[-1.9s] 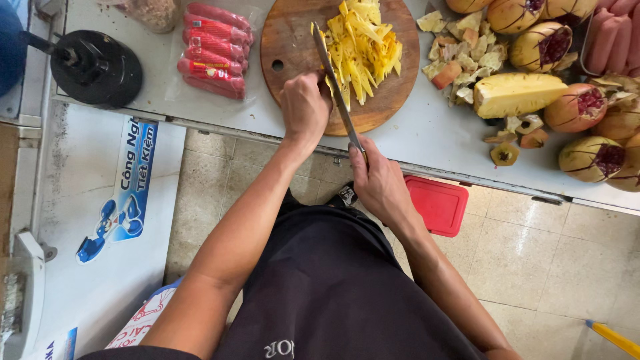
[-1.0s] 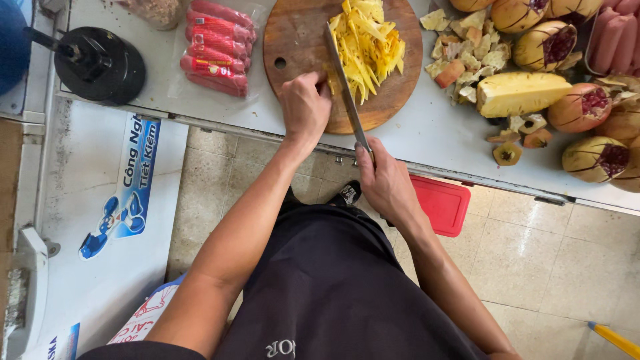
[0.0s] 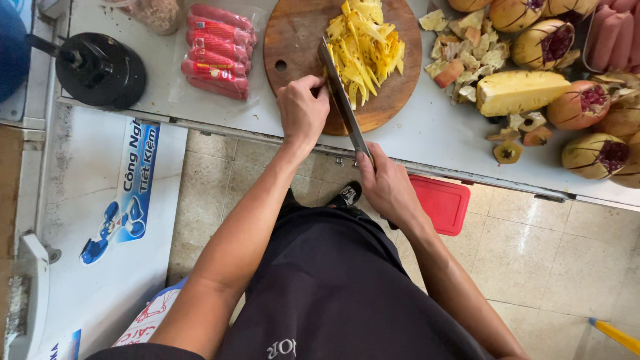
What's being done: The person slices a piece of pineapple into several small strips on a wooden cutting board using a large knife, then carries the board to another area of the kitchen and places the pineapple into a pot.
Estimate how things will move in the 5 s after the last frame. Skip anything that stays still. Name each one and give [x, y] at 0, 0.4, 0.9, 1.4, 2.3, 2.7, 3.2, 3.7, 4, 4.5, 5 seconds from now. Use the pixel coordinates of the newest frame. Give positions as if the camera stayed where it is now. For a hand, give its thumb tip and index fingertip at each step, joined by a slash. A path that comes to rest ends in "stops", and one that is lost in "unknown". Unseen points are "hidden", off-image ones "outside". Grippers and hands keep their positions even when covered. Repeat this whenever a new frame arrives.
large knife with wooden handle: [349, 118] [353, 127] [342, 104] [338, 101] [346, 121] [355, 126] [391, 99] [428, 142] [469, 154] [463, 84] [473, 57]
sliced yellow pineapple strips: [364, 49] [364, 49] [364, 49] [364, 49] [364, 49] [364, 49] [369, 53] [377, 57] [377, 67] [377, 67] [362, 54]
left hand: [326, 82]/[323, 79] [328, 80]/[326, 77] [324, 80]/[325, 76] [322, 81]/[324, 76] [322, 78]/[322, 72] [322, 75]/[321, 71] [361, 92]/[363, 64] [389, 127]/[398, 85] [372, 79]/[374, 62] [300, 57]/[253, 28] [285, 74]/[289, 64]
right hand: [357, 151]/[357, 143] [363, 165]/[365, 153] [350, 147]/[354, 133] [350, 148]/[353, 134] [353, 159]/[356, 143] [367, 163]/[367, 153] [399, 152]/[416, 104] [440, 185]/[473, 120] [488, 204]/[509, 150] [431, 127]/[427, 139] [439, 85]/[430, 84]

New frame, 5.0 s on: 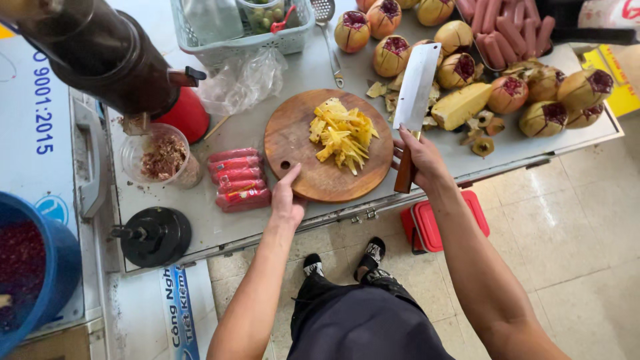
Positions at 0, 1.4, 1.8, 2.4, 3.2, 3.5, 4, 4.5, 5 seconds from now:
large knife with wooden handle: [414, 105] outside outside outside outside outside outside outside outside
round wooden cutting board: [328, 145] outside outside outside outside outside outside outside outside
sliced yellow pineapple strips: [342, 133] outside outside outside outside outside outside outside outside
left hand: [296, 167]/[296, 160] outside outside outside outside outside outside outside outside
right hand: [402, 130]/[397, 132] outside outside outside outside outside outside outside outside

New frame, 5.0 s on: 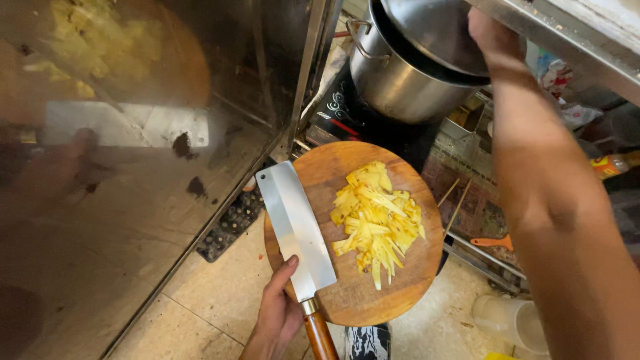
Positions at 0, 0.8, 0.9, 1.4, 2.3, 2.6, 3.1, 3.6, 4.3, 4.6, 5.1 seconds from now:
large knife with wooden handle: [302, 258] [264, 275] [258, 272] [242, 283] [229, 280] [224, 267] [213, 232] [238, 171] [190, 68] [206, 17] [303, 66]
round wooden cutting board: [353, 233] [308, 236] [300, 229] [276, 233] [258, 224] [234, 212] [151, 247] [156, 247] [143, 312] [165, 283] [221, 218]
sliced yellow pineapple strips: [377, 220] [325, 244] [319, 236] [283, 236] [260, 227] [227, 221] [100, 277] [141, 193] [70, 3] stops
round steel pot lid: [450, 28] [455, 190] [437, 172] [381, 150] [360, 129] [322, 188] stops
left hand: [293, 262]/[306, 253] [254, 283]/[268, 261] [250, 282]/[261, 259] [230, 296]/[243, 270] [220, 295]/[227, 267] [221, 284]/[232, 256] [179, 323]/[173, 274] [186, 301]/[181, 256] outside/[162, 316] outside/[177, 314] [201, 302]/[198, 266]
right hand: [477, 9]/[488, 11] [485, 157]/[489, 157] [457, 147]/[461, 145] [397, 136]/[406, 137] [375, 112]/[376, 111] [341, 268]/[331, 229] [315, 254]/[294, 224] [328, 172]/[307, 165] [249, 61]/[254, 71] [255, 22]/[246, 46] [359, 71]/[349, 91]

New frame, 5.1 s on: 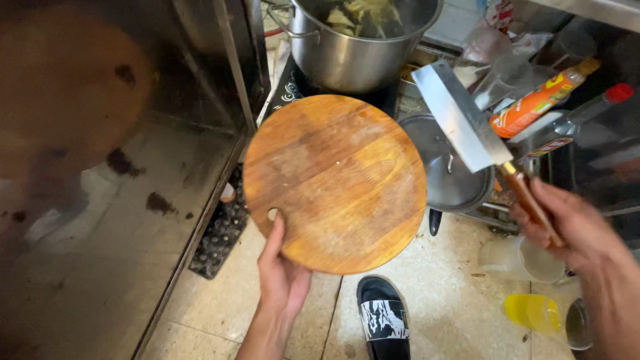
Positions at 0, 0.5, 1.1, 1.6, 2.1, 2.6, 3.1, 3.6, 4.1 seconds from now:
large knife with wooden handle: [480, 140] [349, 163] [348, 171] [331, 164] [372, 176] [373, 172] [376, 166] [410, 226] [509, 328]
round wooden cutting board: [335, 184] [353, 159] [352, 165] [336, 155] [376, 170] [378, 166] [380, 158] [418, 219] [515, 317]
round steel pot lid: [445, 162] [445, 162] [459, 188] [500, 137] [476, 27] [472, 15] outside hidden hidden
left hand: [277, 221]/[290, 201] [294, 173]/[313, 166] [295, 170]/[311, 165] [270, 173]/[287, 163] [309, 182]/[328, 175] [312, 183]/[330, 176] [326, 185]/[334, 175] [357, 237]/[369, 227] [435, 286]/[452, 283]
right hand: [528, 176]/[502, 186] [362, 232]/[373, 202] [464, 181]/[472, 187] [525, 144]/[530, 157] [501, 9]/[508, 17] [483, 24]/[491, 34] [445, 32]/[448, 49] [405, 278]/[436, 265] outside

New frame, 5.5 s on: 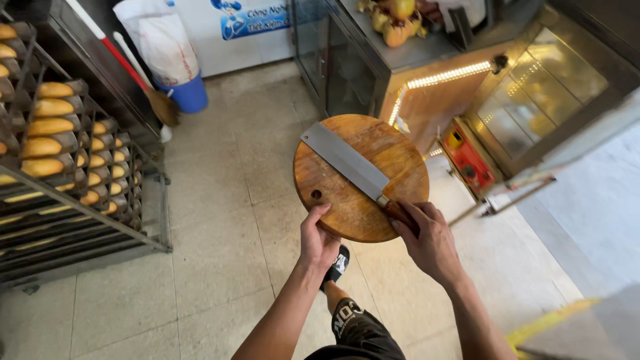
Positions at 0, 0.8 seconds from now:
large knife with wooden handle: [364, 176] [321, 65]
round wooden cutting board: [361, 178] [312, 58]
left hand: [325, 207]/[331, 196] [291, 80]/[295, 80]
right hand: [396, 223]/[401, 202] [339, 88]/[343, 79]

